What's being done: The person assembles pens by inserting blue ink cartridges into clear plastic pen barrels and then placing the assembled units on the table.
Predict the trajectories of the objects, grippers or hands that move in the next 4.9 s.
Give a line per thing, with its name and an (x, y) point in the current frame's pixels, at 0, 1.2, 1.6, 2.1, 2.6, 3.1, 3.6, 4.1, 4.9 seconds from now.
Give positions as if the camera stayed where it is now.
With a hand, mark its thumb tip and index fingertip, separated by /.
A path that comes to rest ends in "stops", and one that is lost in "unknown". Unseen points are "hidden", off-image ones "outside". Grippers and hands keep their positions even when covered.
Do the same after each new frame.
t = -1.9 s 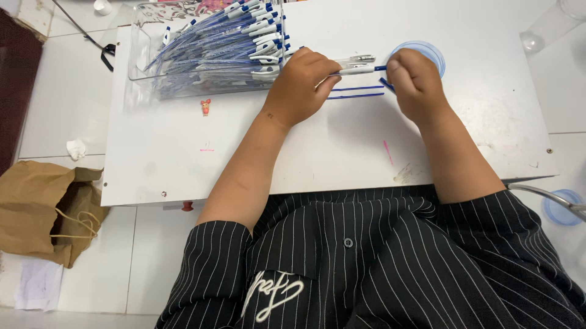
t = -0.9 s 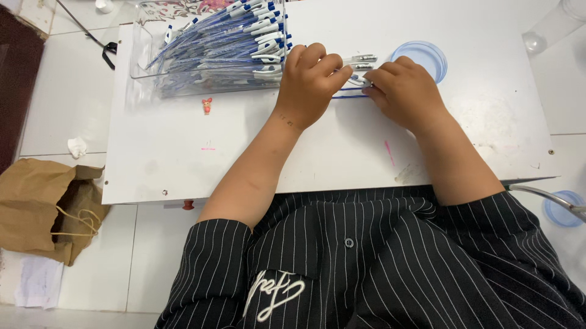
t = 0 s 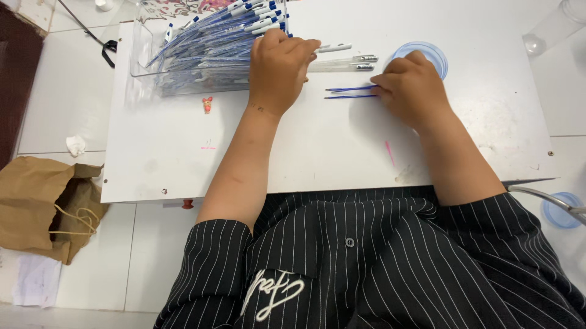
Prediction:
clear pen barrel with white clip: (318, 51) (341, 71) stops
clear pen barrel with white clip: hidden hidden hidden (250, 49) (292, 40) (341, 72) (343, 77) (334, 66) (336, 67)
blue pen plunger: hidden hidden hidden hidden (324, 25) (378, 69) (378, 75) (384, 64) (393, 96)
left hand: (309, 52)/(318, 45) (322, 74)/(340, 70) (331, 50)/(334, 41) (263, 43)/(265, 46) (297, 33)/(303, 34) (342, 78)/(348, 65) (340, 81)/(348, 75) (330, 71)/(337, 66) (328, 62)/(344, 68)
right hand: (375, 88)/(372, 80) (407, 61)/(407, 69) (412, 56)/(412, 62) (413, 60)/(413, 67) (405, 52)/(405, 46) (387, 68)/(384, 64) (386, 73)/(383, 73) (403, 59)/(402, 61) (385, 77)/(396, 83)

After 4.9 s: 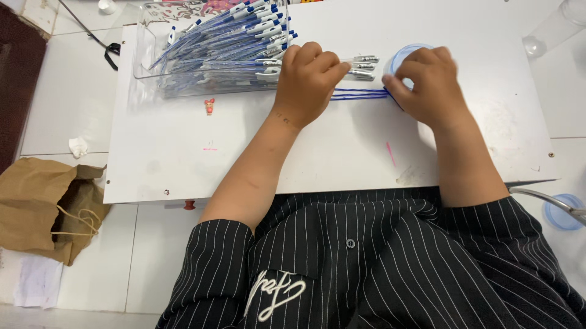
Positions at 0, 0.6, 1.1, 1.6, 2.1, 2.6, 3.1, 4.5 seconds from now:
clear pen barrel with white clip: (337, 68) (347, 60) (325, 46) (370, 91) (399, 77) (346, 56) (343, 62) hidden
thin blue ink cartridge: hidden (369, 73) (393, 60) (410, 73) (444, 47) (358, 99) (354, 106) (357, 106)
left hand: (329, 62)/(345, 69) (361, 61)/(364, 66) (313, 42)/(329, 43) (355, 76)/(370, 78) (397, 72)/(391, 78) (340, 66)/(347, 54) (340, 70)/(343, 68) (269, 21)/(271, 19)
right hand: (385, 78)/(396, 84) (384, 57)/(368, 80) (412, 61)/(410, 74) (426, 69)/(427, 80) (472, 50)/(461, 59) (374, 90)/(372, 91) (371, 102)/(372, 97) (393, 64)/(392, 65)

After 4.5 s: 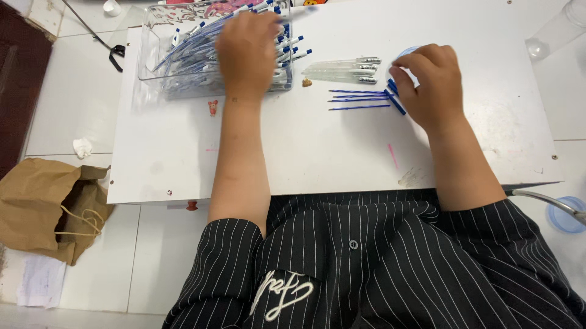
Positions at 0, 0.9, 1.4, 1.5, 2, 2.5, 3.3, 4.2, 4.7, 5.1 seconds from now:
clear pen barrel with white clip: (277, 22) (351, 73) (352, 74) (350, 72) (342, 74) (336, 77) (329, 78) (329, 69) (331, 75) (322, 71)
blue pen plunger: (311, 9) (392, 73) (398, 70) (402, 65) (408, 62) (428, 58) (404, 93) hidden hidden hidden
thin blue ink cartridge: hidden hidden hidden hidden (370, 69) (383, 66) (366, 69) (385, 70) (379, 79) (368, 80)
left hand: (273, 24)/(275, 22) (347, 78)/(356, 73) (348, 78)/(355, 74) (345, 76)/(352, 72) (340, 80)/(346, 73) (331, 82)/(340, 80) (339, 78)/(343, 76) (314, 74)/(338, 60) (352, 80)/(352, 60) (320, 70)/(332, 69)
right hand: (397, 66)/(395, 67) (399, 74)/(395, 76) (409, 63)/(409, 84) (421, 59)/(415, 79) (436, 57)/(427, 78) (457, 47)/(450, 69) (411, 91)/(419, 99) (414, 77)/(404, 74) (404, 81)/(396, 81) (398, 85)/(392, 80)

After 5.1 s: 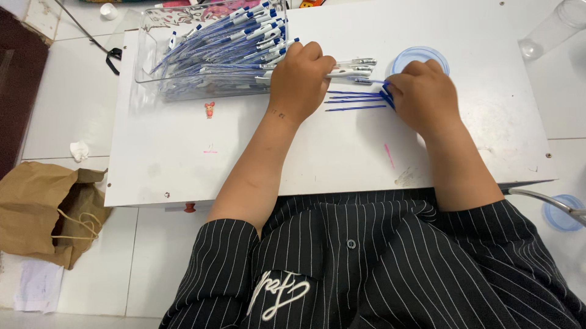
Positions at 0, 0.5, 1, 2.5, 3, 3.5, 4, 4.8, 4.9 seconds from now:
clear pen barrel with white clip: (319, 72) (341, 91) (337, 79) (333, 80) (333, 80) hidden hidden hidden hidden
clear pen barrel with white clip: hidden hidden hidden (234, 49) (306, 36) (351, 76) (357, 83) (334, 71) (334, 77)
blue pen plunger: hidden hidden hidden hidden (344, 23) (391, 73) (396, 79) (406, 61) (397, 66)
thin blue ink cartridge: (364, 80) (360, 84) (356, 89) (356, 89) (356, 89) hidden hidden hidden hidden
left hand: (316, 71)/(328, 70) (352, 94)/(357, 92) (343, 85)/(359, 60) (255, 45)/(251, 39) (297, 40)/(306, 32) (346, 77)/(354, 73) (357, 84)/(358, 85) (333, 76)/(353, 63) (360, 86)/(368, 66)
right hand: (394, 86)/(388, 81) (371, 94)/(369, 90) (437, 65)/(432, 64) (429, 65)/(427, 70) (410, 60)/(408, 60) (402, 72)/(389, 69) (402, 73)/(398, 81) (431, 58)/(421, 60) (424, 61)/(414, 66)

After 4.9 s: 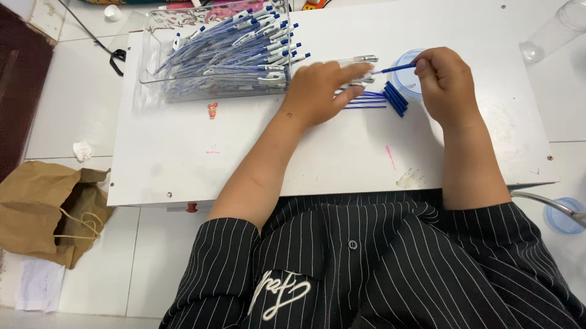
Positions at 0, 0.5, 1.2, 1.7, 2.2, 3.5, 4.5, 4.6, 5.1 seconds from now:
clear pen barrel with white clip: (335, 79) (332, 82) (326, 77) (330, 90) (322, 79) (386, 53) (330, 103) (330, 103) (325, 106)
blue pen plunger: (398, 68) (431, 55) (417, 58) (395, 88) (399, 93) hidden hidden hidden hidden
thin blue ink cartridge: (364, 75) (389, 69) (355, 72) (359, 89) (380, 78) hidden hidden hidden hidden
left hand: (362, 88)/(370, 68) (336, 84)/(365, 73) (348, 78)/(345, 84) (355, 90)/(363, 83) (345, 79)/(343, 83) (382, 66)/(397, 85) (328, 58)/(325, 57) (307, 45)/(309, 45) (230, 36)/(218, 29)
right hand: (425, 63)/(415, 68) (459, 51)/(448, 50) (443, 54)/(437, 56) (390, 91)/(389, 76) (416, 79)/(410, 80) (454, 62)/(450, 56) (440, 60)/(439, 59) (413, 67)/(414, 65) (352, 101)/(353, 99)

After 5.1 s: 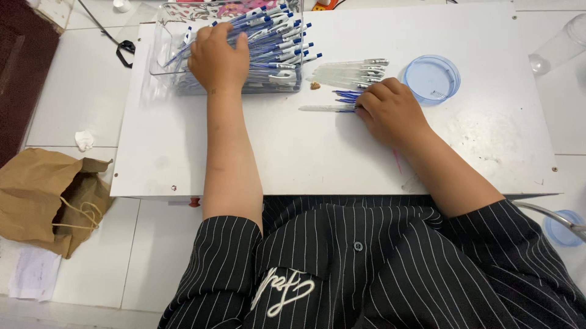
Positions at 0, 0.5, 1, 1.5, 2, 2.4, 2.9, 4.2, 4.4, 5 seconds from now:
clear pen barrel with white clip: (333, 109) (338, 125) (348, 115) stops
clear pen barrel with white clip: hidden (241, 47) (331, 42) (366, 75) (365, 71) (361, 80) (359, 82) (350, 77) (344, 79) (342, 57)
blue pen plunger: hidden hidden (374, 39) (407, 82) (406, 78) (400, 80) (398, 86) (399, 105) (399, 105) hidden
thin blue ink cartridge: hidden hidden hidden hidden hidden hidden hidden (382, 79) (379, 82) (358, 93)
left hand: (242, 34)/(231, 28) (253, 44)/(251, 41) (302, 47)/(314, 44) (345, 73)/(346, 74) (347, 70)/(353, 67) (349, 85)/(358, 80) (348, 84)/(358, 81) (345, 79)/(352, 75) (343, 80)/(351, 78) (318, 58)/(337, 53)
right hand: (360, 105)/(362, 104) (363, 124)/(362, 122) (381, 92)/(383, 77) (401, 85)/(399, 79) (408, 82)/(406, 76) (405, 84)/(400, 81) (405, 81)/(398, 94) (404, 86)/(408, 73) (404, 84)/(399, 79) (394, 91)/(389, 88)

